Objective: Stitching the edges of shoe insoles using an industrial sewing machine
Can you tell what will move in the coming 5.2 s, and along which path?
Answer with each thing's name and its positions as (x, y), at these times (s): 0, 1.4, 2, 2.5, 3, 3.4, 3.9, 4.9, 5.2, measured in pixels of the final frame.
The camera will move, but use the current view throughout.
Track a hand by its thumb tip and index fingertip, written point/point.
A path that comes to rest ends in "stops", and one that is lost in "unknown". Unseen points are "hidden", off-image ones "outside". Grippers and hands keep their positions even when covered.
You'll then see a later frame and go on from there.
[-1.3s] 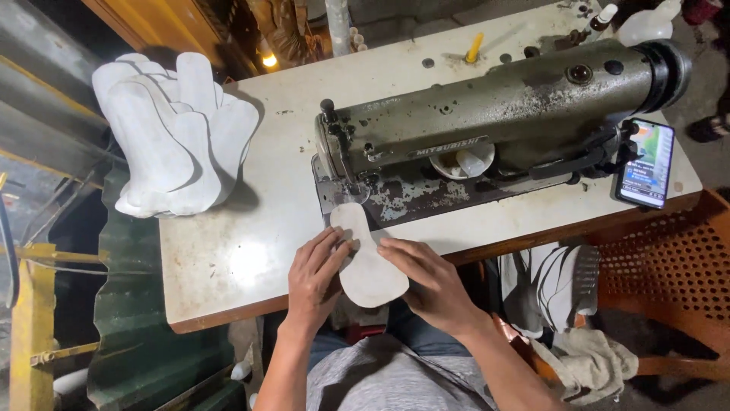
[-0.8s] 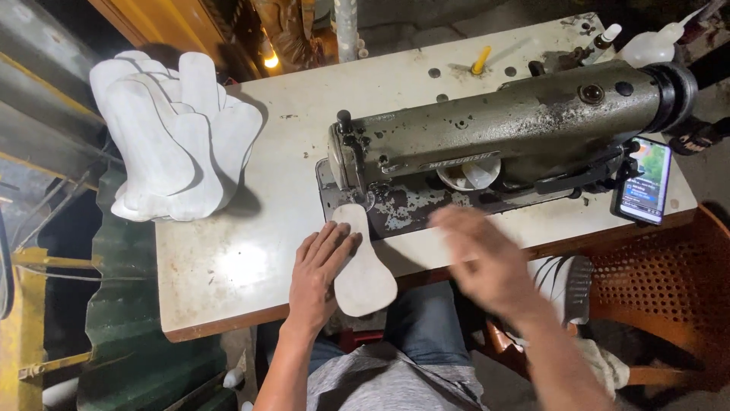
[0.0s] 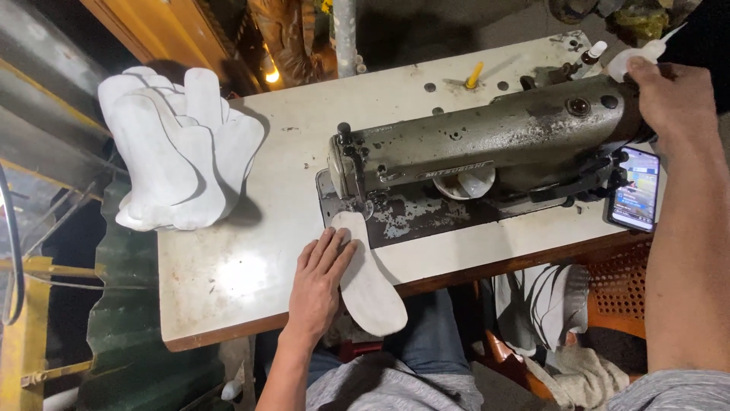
white shoe insole: (365, 275) (362, 272) (360, 269) (359, 268) (357, 268) (353, 263) (350, 261) (346, 243) (348, 236)
left hand: (336, 268)/(354, 240) (338, 270)/(355, 239) (358, 290)/(354, 248) (357, 285)/(353, 246) (352, 283)/(350, 245) (338, 267)/(351, 247) (350, 302)/(354, 260) (379, 314)/(356, 266) (377, 303)/(356, 260)
right hand: (635, 58)/(642, 73) (658, 87)/(651, 80) (669, 81)/(652, 73) (685, 77)/(671, 83) (557, 224)/(572, 158) (383, 284)/(359, 272) (375, 274)/(354, 268) (382, 270)/(362, 258) (386, 269)/(366, 253)

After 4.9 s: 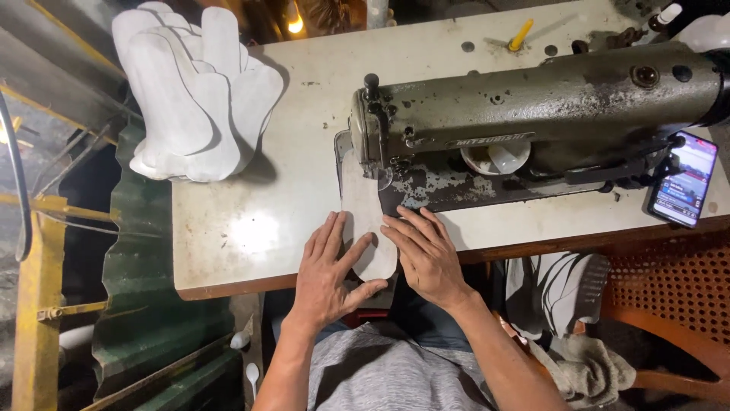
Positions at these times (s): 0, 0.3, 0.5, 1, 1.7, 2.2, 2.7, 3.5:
white shoe insole: (364, 210) (367, 203) (367, 199) (367, 189) (359, 181) stops
left hand: (391, 285)/(372, 234) (391, 274)/(372, 228) (392, 271)/(371, 225) (386, 257)/(369, 215) (368, 236)/(356, 201) (364, 226)/(352, 190) (365, 217)/(350, 183) (371, 202)/(354, 172)
right hand: (399, 241)/(379, 226) (403, 240)/(384, 222) (402, 222)/(390, 205) (401, 214)/(388, 197) (401, 215)/(386, 203) (386, 223)/(382, 200) (377, 218)/(381, 200) (377, 216)/(379, 192)

